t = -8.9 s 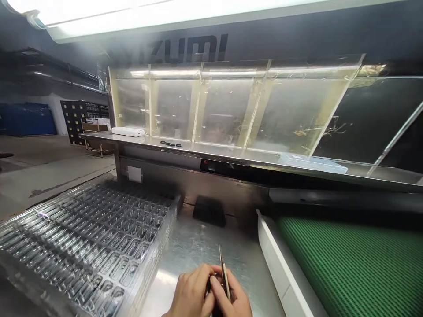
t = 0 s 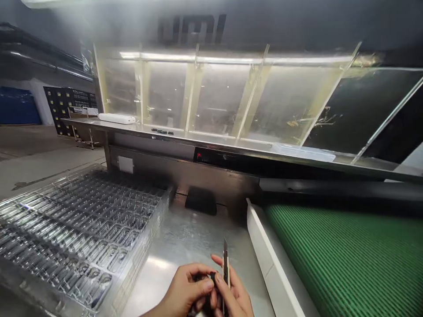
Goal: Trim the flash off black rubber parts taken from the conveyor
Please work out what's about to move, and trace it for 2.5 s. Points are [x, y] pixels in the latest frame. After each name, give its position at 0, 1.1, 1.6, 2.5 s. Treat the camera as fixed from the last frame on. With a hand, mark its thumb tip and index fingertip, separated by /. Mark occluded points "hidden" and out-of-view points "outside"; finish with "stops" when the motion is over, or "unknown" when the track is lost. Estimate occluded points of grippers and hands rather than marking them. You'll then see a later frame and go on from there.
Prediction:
small black rubber part: [211, 278] [207, 264] stops
slim utility knife: [226, 271] [219, 281] stops
left hand: [214, 280]/[219, 277] [206, 262]/[207, 261] stops
right hand: [217, 269]/[211, 257] [215, 275]/[211, 295] [214, 274]/[208, 288] [215, 274]/[212, 290]

